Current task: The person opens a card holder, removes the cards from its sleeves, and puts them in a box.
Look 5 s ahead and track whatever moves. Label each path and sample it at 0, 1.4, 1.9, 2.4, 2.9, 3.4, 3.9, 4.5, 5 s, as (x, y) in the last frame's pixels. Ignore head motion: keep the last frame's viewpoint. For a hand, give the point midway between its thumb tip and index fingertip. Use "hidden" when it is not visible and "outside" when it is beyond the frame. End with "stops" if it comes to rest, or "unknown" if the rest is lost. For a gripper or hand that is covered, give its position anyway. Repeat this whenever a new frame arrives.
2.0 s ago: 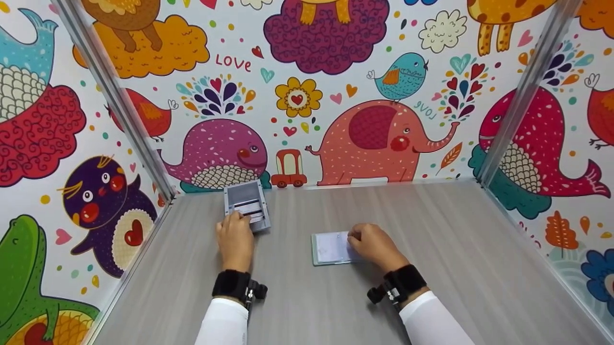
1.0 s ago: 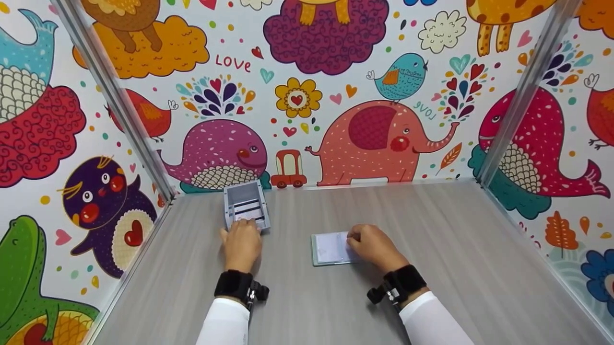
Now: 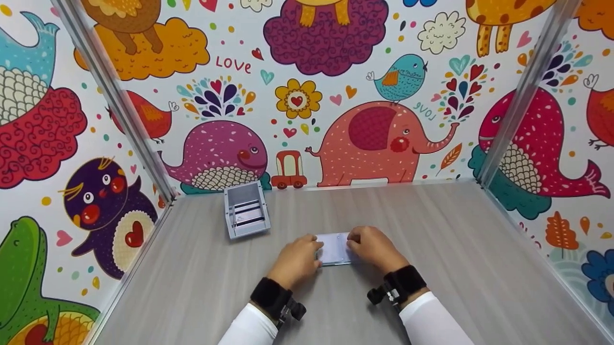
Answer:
right hand: (348, 248) (346, 249) (345, 249) (340, 259) (336, 263) (339, 248) (351, 247) (355, 252) (334, 249)

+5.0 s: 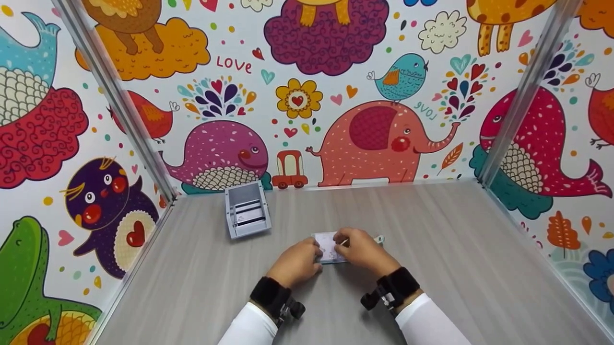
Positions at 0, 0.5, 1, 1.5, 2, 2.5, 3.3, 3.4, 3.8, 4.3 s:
white card with black stripe: (326, 246) (327, 246) (327, 245) (327, 245) (327, 244) (326, 244) (328, 243) (329, 243) (338, 238) (338, 226)
right hand: (335, 249) (337, 253) (337, 252) (338, 250) (337, 245) (336, 250) (335, 248) (336, 250) (346, 244) (344, 238)

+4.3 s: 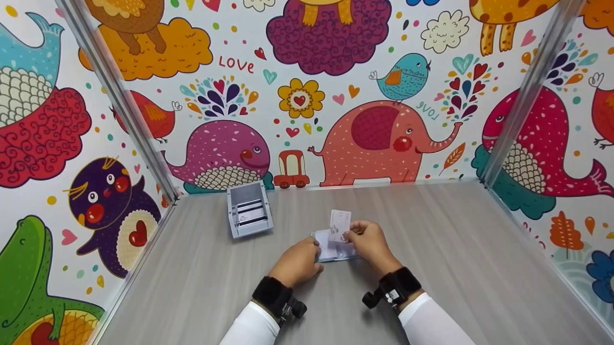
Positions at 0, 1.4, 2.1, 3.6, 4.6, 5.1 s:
white card with black stripe: (340, 226) (321, 216) (265, 207) (254, 219) stops
left hand: (318, 269) (311, 226) (262, 215) (251, 229) (321, 252) (321, 262)
right hand: (346, 238) (344, 233) (352, 241) (349, 243) (351, 249) (350, 250)

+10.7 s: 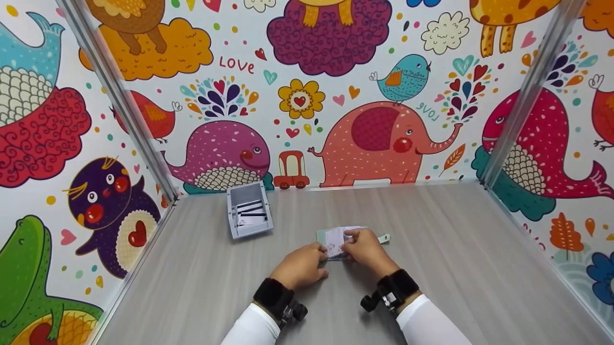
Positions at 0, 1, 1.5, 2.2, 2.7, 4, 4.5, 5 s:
white card with black stripe: (335, 241) (346, 237) (345, 221) (334, 226) (332, 226) (254, 217) stops
left hand: (327, 272) (327, 272) (323, 266) (325, 231) (322, 230) (248, 223) (249, 231) (254, 231)
right hand: (344, 245) (353, 246) (351, 236) (337, 240) (335, 240) (355, 238) (354, 243) (354, 244)

